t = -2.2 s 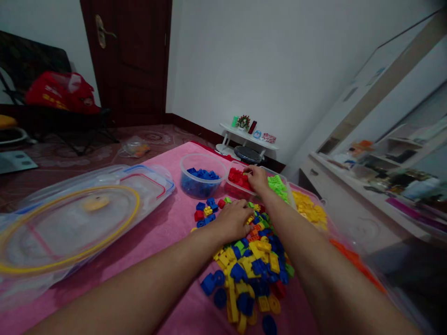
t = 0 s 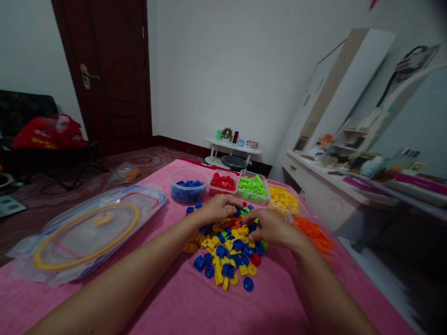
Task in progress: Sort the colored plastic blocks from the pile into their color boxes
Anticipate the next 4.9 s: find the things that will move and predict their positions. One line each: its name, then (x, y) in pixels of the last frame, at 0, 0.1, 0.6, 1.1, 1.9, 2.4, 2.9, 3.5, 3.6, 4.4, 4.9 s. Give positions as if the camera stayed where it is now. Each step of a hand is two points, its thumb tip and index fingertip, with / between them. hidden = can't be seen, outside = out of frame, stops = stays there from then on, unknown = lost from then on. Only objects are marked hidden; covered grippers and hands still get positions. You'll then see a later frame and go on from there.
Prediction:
small bunch of yellow blocks: hidden hidden (234, 233) (255, 212) (280, 187) hidden hidden hidden hidden hidden hidden
small bunch of orange blocks: hidden hidden hidden hidden hidden (235, 224) (235, 222) (238, 219) (241, 212) (284, 197) hidden
left hand: (236, 212)/(246, 209) (238, 206)/(244, 203) (215, 187)/(215, 187) (210, 182)/(211, 181) (235, 196)/(236, 202) (231, 206)/(235, 205) (232, 219)/(237, 216) (233, 217)/(233, 215) (237, 209)/(236, 209) (247, 200)/(244, 202) (220, 213)/(225, 214)
right hand: (252, 236)/(243, 223) (250, 240)/(241, 225) (233, 237)/(231, 235) (204, 256)/(201, 255) (279, 182)/(281, 183) (251, 205)/(249, 204) (239, 222)/(236, 221) (242, 219)/(238, 216) (241, 212)/(240, 210) (275, 201)/(274, 194) (262, 209)/(257, 207)

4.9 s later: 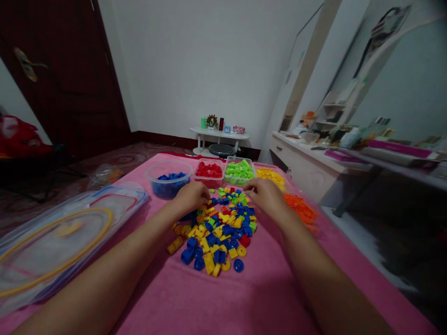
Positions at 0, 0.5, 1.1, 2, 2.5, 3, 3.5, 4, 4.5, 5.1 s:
small bunch of orange blocks: hidden hidden (212, 213) (220, 196) (293, 185) hidden hidden hidden hidden hidden
left hand: (207, 201)/(211, 202) (195, 208)/(200, 205) (196, 206)/(201, 203) (223, 197)/(223, 191) (193, 209)/(197, 209) (198, 214)/(203, 212) (199, 214)/(202, 214) (203, 210)/(201, 211) (223, 195)/(213, 205) (223, 199)/(217, 204)
right hand: (248, 192)/(243, 190) (231, 208)/(225, 205) (218, 214)/(208, 211) (216, 201)/(214, 194) (289, 188)/(290, 183) (235, 200)/(227, 194) (225, 196)/(224, 189) (223, 200)/(217, 197) (217, 204)/(211, 193) (290, 187)/(293, 183)

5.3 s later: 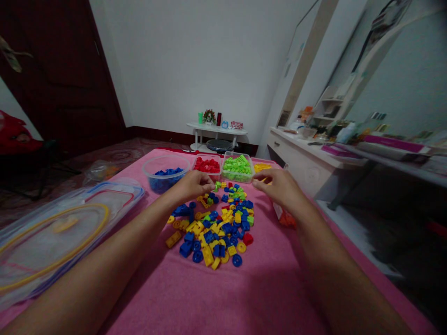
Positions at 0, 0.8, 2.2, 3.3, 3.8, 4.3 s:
handful of yellow blocks: hidden hidden hidden hidden (207, 189) (193, 193)
left hand: (216, 188)/(211, 192) (200, 161)/(199, 168) (210, 201)/(210, 200) (193, 224)/(194, 223) (212, 171)/(217, 180) (194, 205)/(196, 203)
right hand: (253, 184)/(252, 180) (174, 216)/(172, 210) (243, 206)/(239, 203) (228, 205)/(223, 198) (217, 186)/(214, 171) (206, 207)/(200, 205)

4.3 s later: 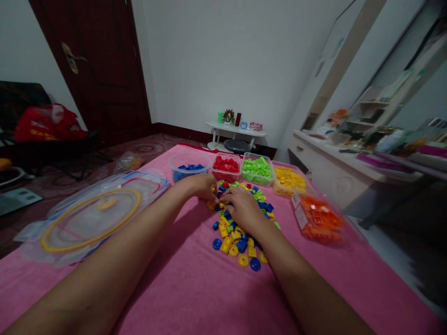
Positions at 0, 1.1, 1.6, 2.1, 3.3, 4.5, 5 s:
handful of yellow blocks: (214, 190) (244, 188) (280, 170) hidden hidden hidden hidden
left hand: (215, 202)/(216, 200) (247, 168)/(252, 170) (238, 160)/(243, 160) (235, 180)/(238, 177) (232, 197)/(236, 197) (228, 186)/(229, 179) (228, 184)/(231, 181)
right hand: (226, 206)/(219, 203) (247, 175)/(238, 178) (285, 161)/(282, 165) unknown

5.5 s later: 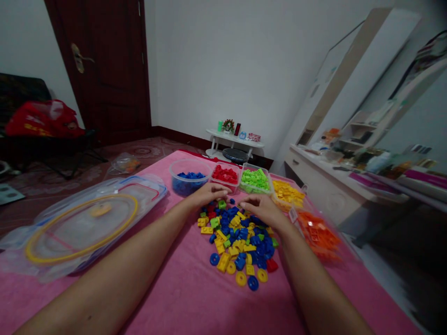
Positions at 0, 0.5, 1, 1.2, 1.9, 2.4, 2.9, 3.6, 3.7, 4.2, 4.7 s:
small bunch of green blocks: hidden hidden hidden (246, 204) (241, 202) (230, 198) (256, 174) hidden hidden hidden hidden
small bunch of red blocks: hidden hidden hidden hidden hidden hidden (246, 201) (244, 200) (243, 200) (246, 189) (238, 193)
left hand: (229, 193)/(232, 192) (224, 207)/(227, 204) (224, 202)/(223, 204) (218, 210)/(223, 209) (209, 202)/(217, 202) (239, 189)/(237, 185) (225, 190)/(226, 190) (212, 220)/(218, 209) (213, 218)/(219, 210) (231, 192)/(230, 195) (235, 189)/(237, 190)
right hand: (242, 205)/(238, 205) (253, 211)/(249, 201) (251, 209)/(248, 205) (248, 205)/(246, 202) (242, 204)/(238, 200) (232, 205)/(231, 202) (255, 176)/(256, 173) (245, 203)/(238, 198) (245, 204)/(239, 201) (242, 193)/(242, 183) (243, 185)/(244, 172)

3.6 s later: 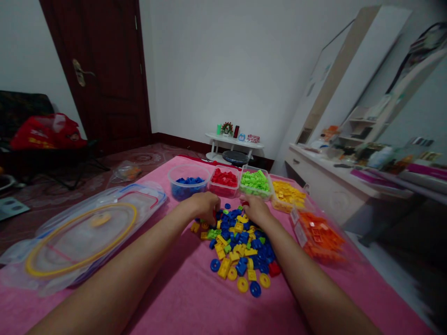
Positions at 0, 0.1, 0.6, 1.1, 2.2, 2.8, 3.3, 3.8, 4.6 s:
small bunch of red blocks: (244, 203) (244, 203) (245, 192) (237, 196) hidden hidden hidden hidden hidden
handful of blue blocks: hidden hidden hidden hidden hidden (233, 207) (239, 195) (220, 181) hidden
left hand: (212, 225)/(218, 213) (213, 223)/(219, 214) (229, 195)/(229, 199) (233, 192)/(236, 193) (225, 207)/(229, 205) (214, 213)/(220, 208) (231, 193)/(235, 196) (224, 176)/(228, 178) (228, 218)/(231, 215)
right hand: (246, 206)/(238, 201) (246, 206)/(240, 204) (241, 195)/(241, 185) (241, 188)/(241, 175) (240, 221)/(232, 213) (237, 214)/(227, 204) (239, 198)/(235, 189) (247, 189)/(245, 187) (268, 239)/(268, 238)

